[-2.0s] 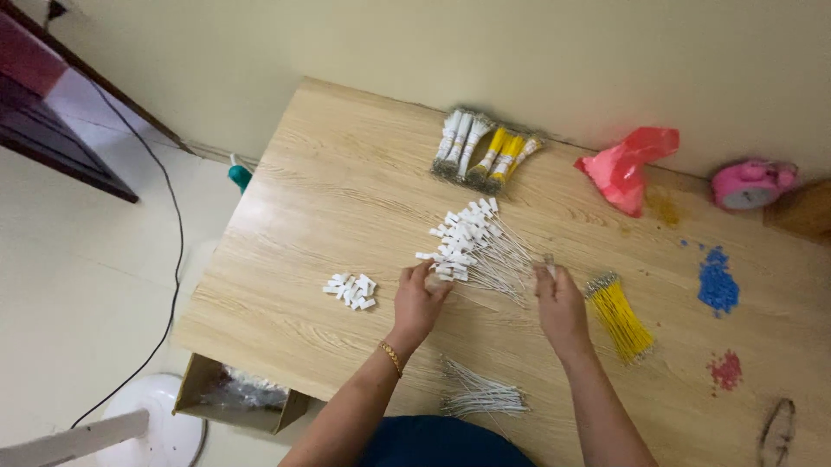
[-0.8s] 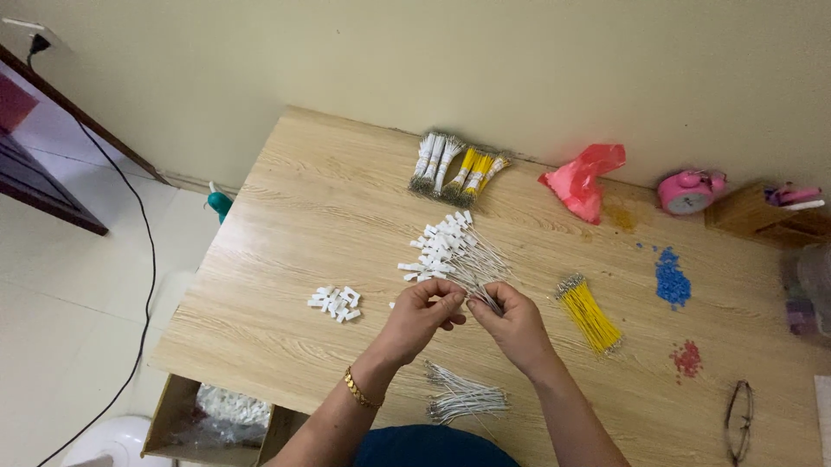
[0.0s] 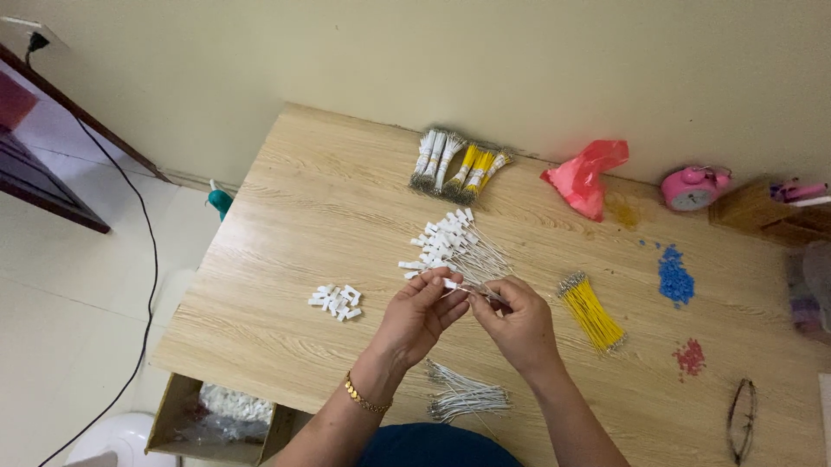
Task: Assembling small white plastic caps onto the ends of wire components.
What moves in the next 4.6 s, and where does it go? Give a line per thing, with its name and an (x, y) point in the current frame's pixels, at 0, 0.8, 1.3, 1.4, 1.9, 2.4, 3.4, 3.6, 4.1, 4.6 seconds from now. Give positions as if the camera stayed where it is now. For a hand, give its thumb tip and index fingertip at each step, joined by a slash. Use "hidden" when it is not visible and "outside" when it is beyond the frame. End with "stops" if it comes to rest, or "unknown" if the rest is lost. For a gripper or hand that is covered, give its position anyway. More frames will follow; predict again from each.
bunch of white wires: (491, 296) (487, 294) (485, 297) (486, 295) (477, 291) (491, 276) (501, 299) (495, 303) (491, 304) (498, 303)
left hand: (434, 278)/(446, 272) (438, 285)/(448, 272) (446, 289)/(457, 277) (445, 288)/(456, 276) (444, 288)/(456, 277) (444, 272)/(452, 264) (360, 305)/(359, 300) (364, 306)/(359, 303) (459, 296)/(464, 296) (455, 291)/(462, 293)
right hand: (472, 300)/(478, 293) (477, 301)/(484, 289) (472, 302)/(479, 291) (471, 301)/(476, 291) (469, 295)/(473, 288) (482, 273)/(481, 278) (486, 302)/(485, 302) (478, 305)/(477, 306) stops

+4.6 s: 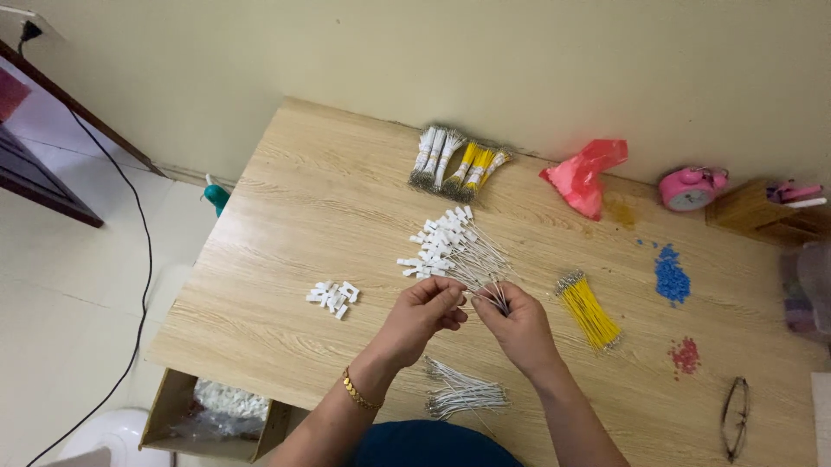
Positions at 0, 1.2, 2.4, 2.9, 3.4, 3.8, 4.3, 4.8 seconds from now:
bunch of white wires: (497, 301) (495, 297) (486, 296) (482, 294) (483, 283) (500, 284) (503, 288) (486, 293)
small white plastic cap: (465, 294) (466, 300) (463, 290) (459, 292) (457, 302) (455, 308) stops
left hand: (454, 289)/(461, 291) (456, 293)/(472, 286) (447, 285)/(450, 281) (447, 285)/(447, 285) (439, 281)/(435, 276) (363, 294)/(354, 286) (357, 296)/(348, 291) (428, 279)/(432, 274)
right hand: (476, 301)/(477, 298) (478, 298)/(482, 294) (474, 302)/(477, 290) (468, 297)/(473, 293) (477, 283)/(473, 282) (491, 284)/(490, 285) (488, 288)/(487, 292) (473, 298)/(475, 288)

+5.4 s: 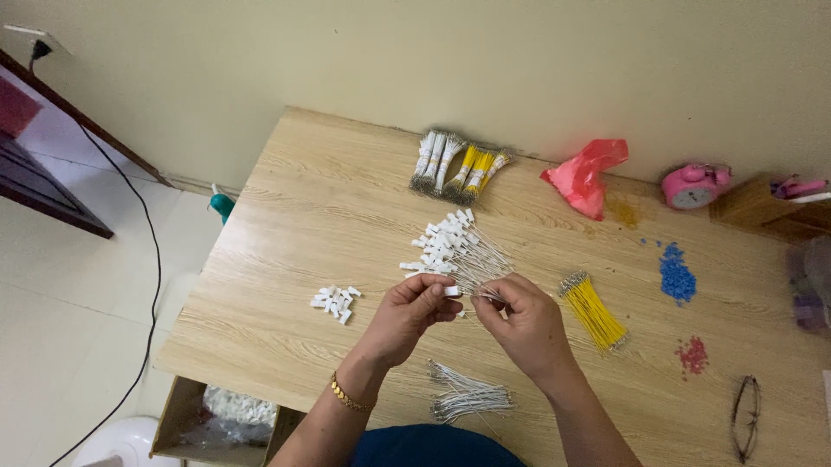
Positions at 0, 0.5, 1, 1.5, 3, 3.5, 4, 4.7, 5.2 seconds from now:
bunch of white wires: (490, 297) (484, 298) (483, 295) (473, 293) (483, 287) (486, 292) (480, 297) (474, 299) (456, 294)
small white plastic cap: hidden hidden hidden hidden (443, 283) (449, 291) (450, 295) (454, 296) (435, 298)
left hand: (437, 287)/(450, 284) (435, 286)/(447, 285) (438, 285)/(448, 284) (441, 284)/(449, 286) (433, 283)/(446, 279) (437, 285)/(450, 287) (437, 285)/(452, 288) (444, 284)/(452, 290) (384, 288)/(378, 278)
right hand: (476, 302)/(478, 294) (474, 307)/(479, 297) (471, 299)/(479, 291) (464, 295)/(470, 290) (461, 292)/(457, 288) (469, 297)/(474, 291) (470, 304)/(473, 294) (465, 301)/(469, 297) (451, 298)/(453, 299)

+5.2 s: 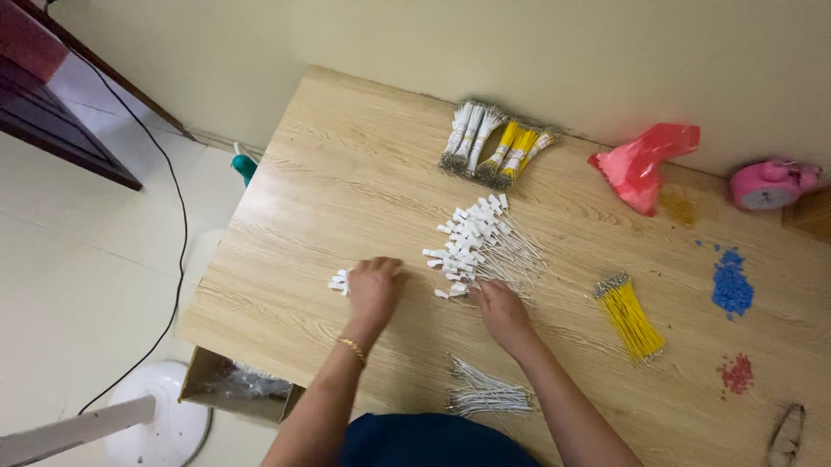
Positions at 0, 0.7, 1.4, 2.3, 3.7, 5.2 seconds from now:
bunch of white wires: (480, 288) (502, 283) (514, 303) (519, 305) (503, 302) (517, 298)
small white plastic cap: hidden (430, 265) (483, 295) (475, 291) (475, 294) hidden
left hand: (403, 276)/(398, 265) (423, 275)/(422, 271) (478, 299)/(485, 294) (463, 290)/(472, 277) (465, 293)/(467, 277) (453, 284)/(460, 276)
right hand: (475, 292)/(477, 293) (492, 288)/(494, 293) (495, 303)/(492, 302) (503, 309)/(507, 301) (489, 307)/(496, 303) (493, 298)/(490, 292)

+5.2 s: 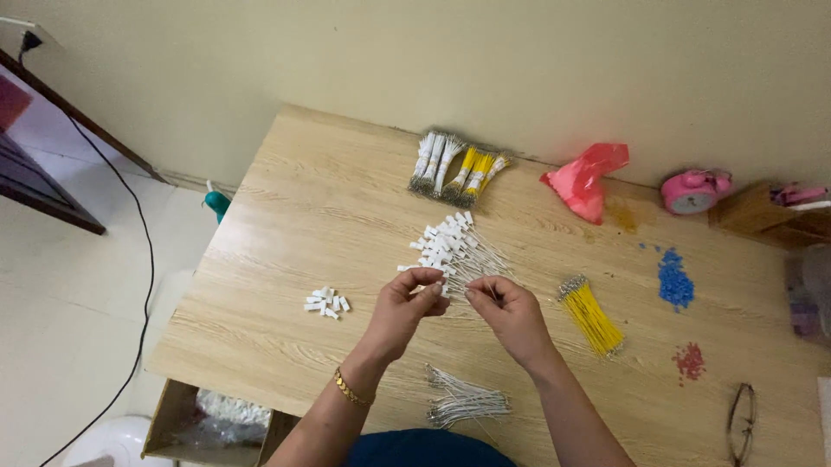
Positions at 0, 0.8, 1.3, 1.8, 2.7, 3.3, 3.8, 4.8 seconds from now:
bunch of white wires: (492, 293) (491, 291) (493, 302) (491, 299) (495, 298) (488, 299) (487, 298) (461, 289)
small white plastic cap: (443, 289) (462, 287) hidden hidden (451, 288) (454, 293) (453, 291) (433, 298)
left hand: (435, 285)/(440, 278) (455, 285)/(462, 285) (457, 285)/(461, 293) (457, 285)/(458, 297) (444, 295)/(451, 282) (446, 295)/(451, 283) (446, 293)/(452, 282) (359, 292)/(357, 275)
right hand: (471, 295)/(468, 290) (478, 294)/(473, 292) (485, 288)/(482, 293) (492, 283)/(485, 295) (479, 299)/(480, 293) (475, 306)/(480, 296) (474, 301)/(479, 296) (453, 292)/(452, 290)

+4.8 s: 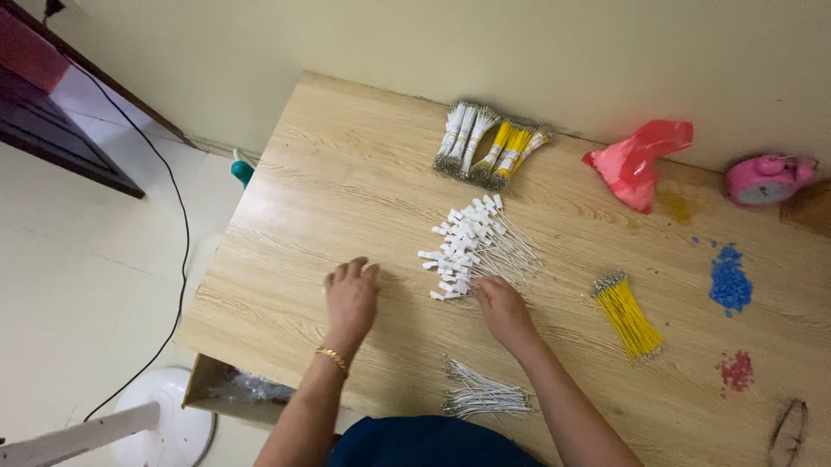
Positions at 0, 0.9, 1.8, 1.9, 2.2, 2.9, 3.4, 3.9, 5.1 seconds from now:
bunch of white wires: (483, 287) (507, 301) (503, 311) (506, 312) (509, 311) (504, 320) (508, 315) (491, 311) (479, 297)
small white plastic cap: hidden (459, 296) (476, 318) (477, 318) (468, 304) (464, 299) (465, 299) (462, 297) (453, 300)
left hand: (376, 285)/(374, 266) (447, 285)/(452, 278) (467, 302)/(473, 298) (468, 301)/(474, 298) (455, 288)/(463, 280) (452, 285)/(456, 276) (453, 285)/(457, 276) (452, 283)/(455, 277) (386, 289)/(376, 279)
right hand: (474, 290)/(474, 286) (490, 302)/(492, 293) (487, 315)/(490, 305) (488, 314)/(491, 305) (493, 315)/(495, 308) (491, 325)/(494, 316) (490, 319)/(493, 309) (478, 313)/(484, 307) (469, 295)/(470, 290)

